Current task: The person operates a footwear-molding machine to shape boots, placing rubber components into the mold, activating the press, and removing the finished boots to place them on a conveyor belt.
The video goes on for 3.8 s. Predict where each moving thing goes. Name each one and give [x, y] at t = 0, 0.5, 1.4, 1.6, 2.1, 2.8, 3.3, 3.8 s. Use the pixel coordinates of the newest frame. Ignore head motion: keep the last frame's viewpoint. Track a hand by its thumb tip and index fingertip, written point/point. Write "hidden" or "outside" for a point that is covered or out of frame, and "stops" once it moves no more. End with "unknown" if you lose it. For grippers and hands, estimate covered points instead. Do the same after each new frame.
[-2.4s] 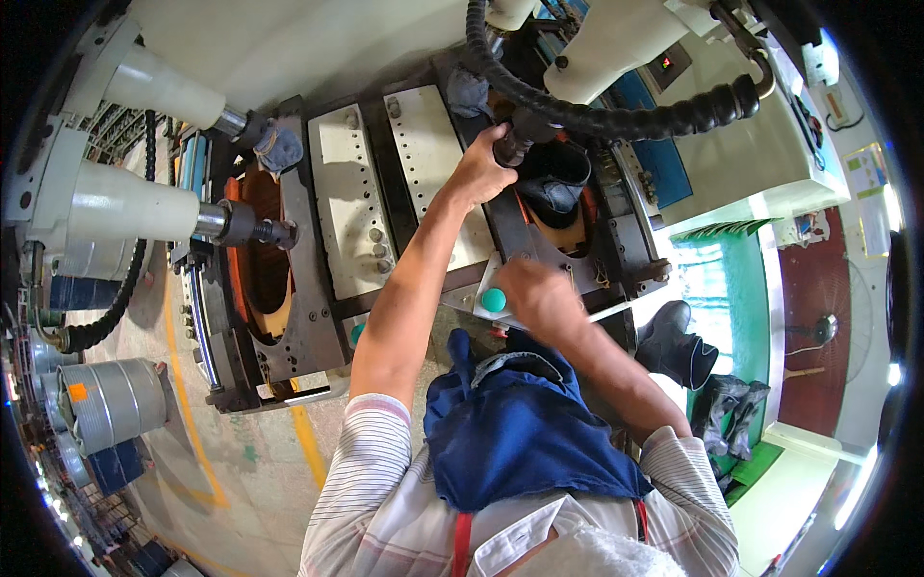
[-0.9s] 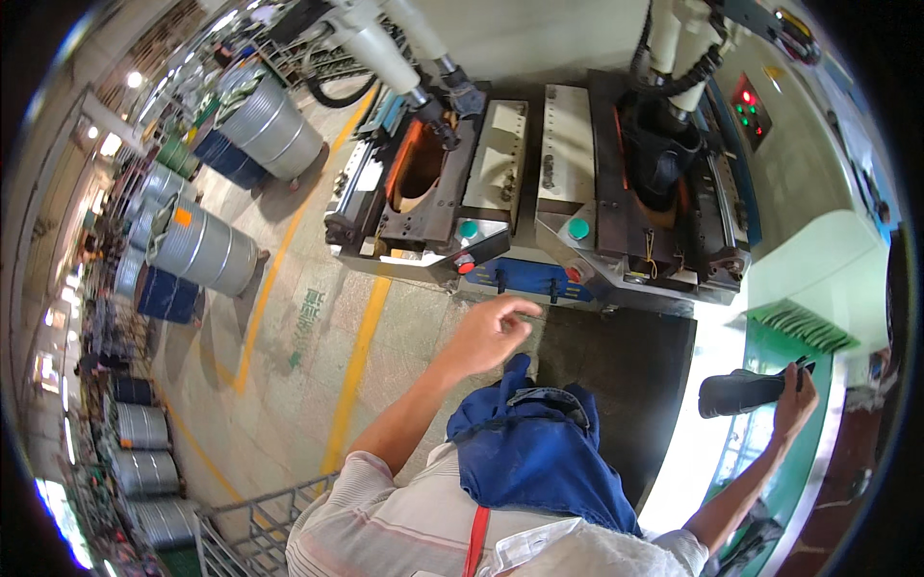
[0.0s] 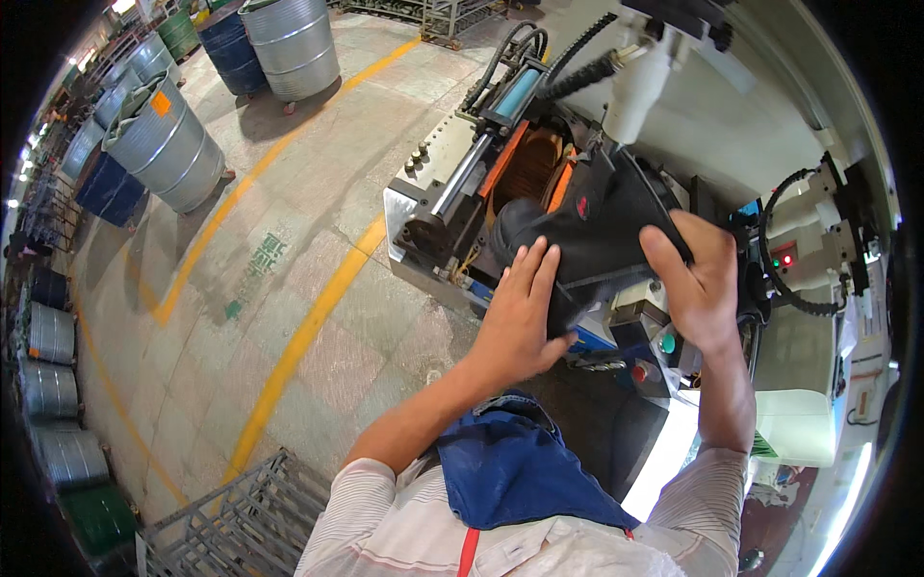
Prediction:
black boot: [595, 234] [536, 159] [544, 197] [547, 192] [553, 165] [558, 159] stops
left hand: [567, 333]/[552, 247] [514, 169]/[516, 152] [561, 172]/[579, 163] [561, 167]/[583, 167] [524, 133]/[526, 115] [500, 212]/[500, 213] [663, 415]/[670, 409] [679, 546]/[685, 546]
right hand: [647, 235]/[677, 261] [543, 183]/[550, 182] [556, 230]/[569, 220] [581, 235]/[595, 225] [557, 313]/[561, 312] [555, 450]/[555, 451] [547, 500]/[546, 499] [576, 526]/[576, 527]

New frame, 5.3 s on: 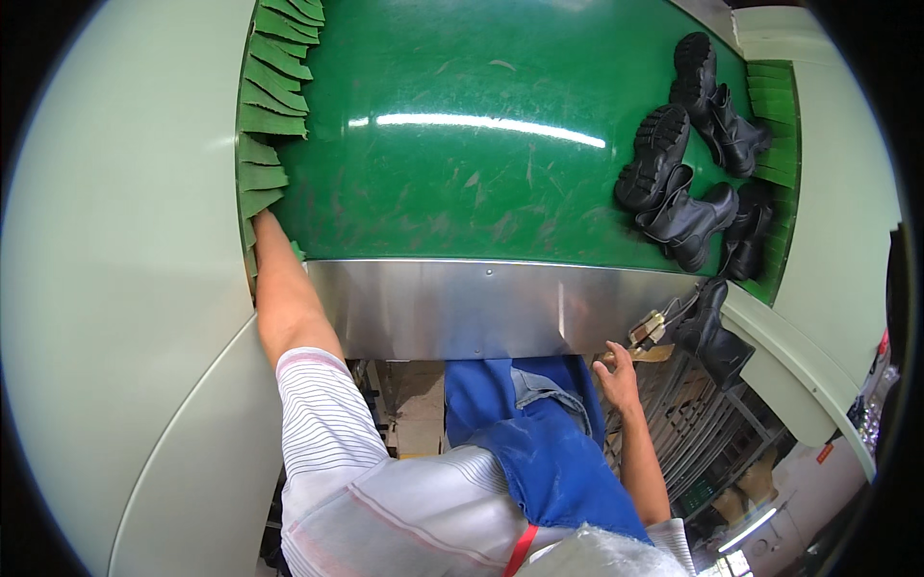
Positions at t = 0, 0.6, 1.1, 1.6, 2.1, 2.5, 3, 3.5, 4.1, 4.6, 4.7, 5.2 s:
black boot: [288, 552] [288, 552] [288, 552] [288, 552] [288, 552] [288, 552] [288, 552] [288, 552] [279, 473] [289, 554] outside [534, 490]
black boot: outside outside outside outside outside outside outside outside [349, 564] [348, 549] [351, 548] outside
black boot: hidden hidden hidden [406, 205] [531, 295] [530, 295] [476, 312] [397, 352] stops
left hand: [254, 166]/[247, 171] [249, 150]/[239, 152] [247, 143]/[238, 146] [399, 283]/[391, 289] [568, 366]/[551, 365] [560, 344]/[556, 332] [466, 378]/[451, 375] [386, 566]/[380, 564] [354, 561]/[351, 568] [346, 564]/[350, 563] [347, 565]/[349, 562] outside
right hand: [596, 367]/[608, 343] [608, 373]/[614, 359] [580, 379]/[584, 367] [579, 338]/[579, 321] [593, 364]/[585, 337] [591, 344]/[588, 328] [517, 373]/[518, 358] [345, 422]/[329, 409] [268, 495]/[262, 485] outside outside outside

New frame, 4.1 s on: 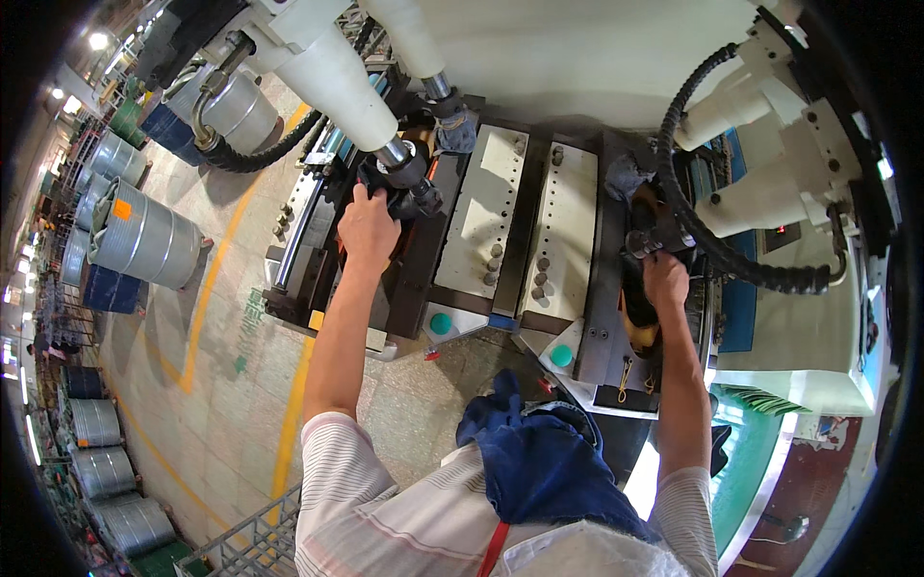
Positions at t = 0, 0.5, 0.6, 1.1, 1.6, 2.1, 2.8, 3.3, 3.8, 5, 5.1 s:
black boot: [644, 277] [704, 294] [730, 328] [737, 519] [686, 545] [686, 545] [686, 545] [686, 545] [686, 545] hidden hidden
black boot: [387, 195] [394, 203] [384, 204] [370, 238] [526, 497] [693, 447] [693, 502] [693, 502] [693, 502] hidden hidden
black boot: [716, 447] [716, 447] [716, 447] [716, 447] [716, 447] [716, 447] [716, 447] [714, 448] [699, 447] [402, 312] [389, 303]
left hand: [402, 214]/[383, 195] [374, 182]/[357, 183] [361, 178]/[347, 177] [353, 153]/[333, 153] [471, 395]/[392, 331] [745, 545]/[765, 509] [554, 459]/[553, 451] [457, 478]/[453, 469] [447, 470]/[447, 463] [420, 427]/[336, 336] [416, 416]/[327, 326]
right hand: [655, 259]/[663, 263] [788, 278]/[775, 280] [834, 315]/[817, 314] [822, 504]/[810, 507] [692, 528]/[688, 529] [691, 521]/[689, 493] [687, 531]/[673, 533] [696, 473]/[708, 467] [707, 466]/[698, 472] [354, 330]/[358, 322] [326, 307]/[336, 304]

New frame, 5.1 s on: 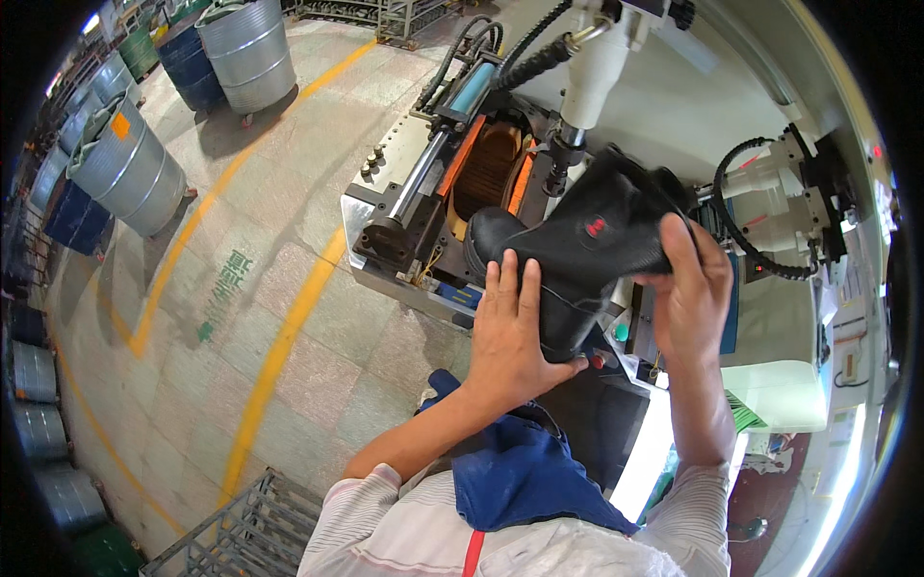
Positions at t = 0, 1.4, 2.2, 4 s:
black boot: [585, 248] [517, 151] [518, 186] [715, 316]
left hand: [569, 358]/[525, 259] [480, 155]/[488, 153] [503, 165]/[518, 156] [635, 441]/[638, 425]
right hand: [674, 217]/[652, 221] [495, 211]/[501, 195] [514, 216]/[524, 197] [545, 502]/[542, 503]

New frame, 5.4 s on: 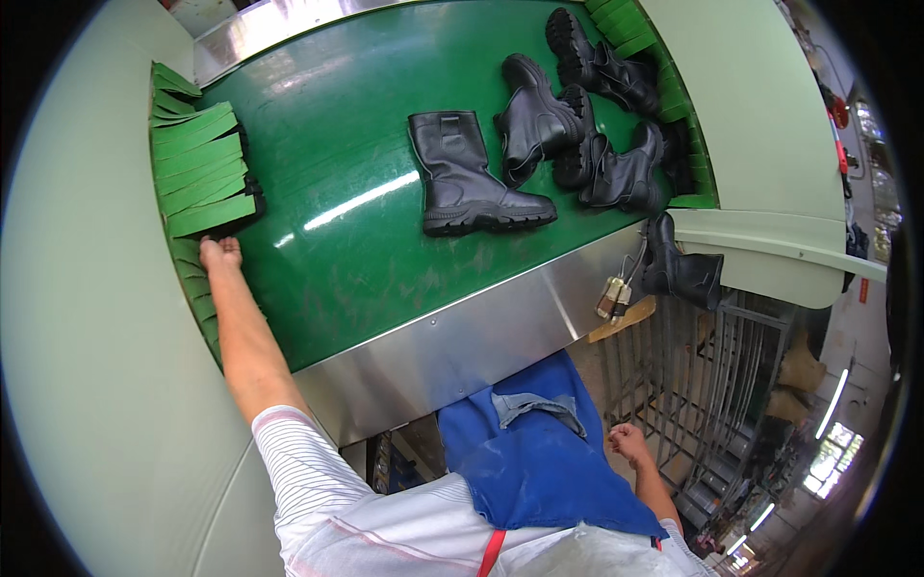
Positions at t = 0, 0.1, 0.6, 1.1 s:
black boot: [243, 206] [225, 213] [255, 170] [310, 296]
left hand: [195, 246]/[196, 241] [181, 247]/[187, 240] [213, 217]/[224, 228] [329, 315]/[315, 322]
right hand: [611, 424]/[610, 423] [605, 419]/[604, 418] [596, 404]/[595, 405] [570, 347]/[568, 342]

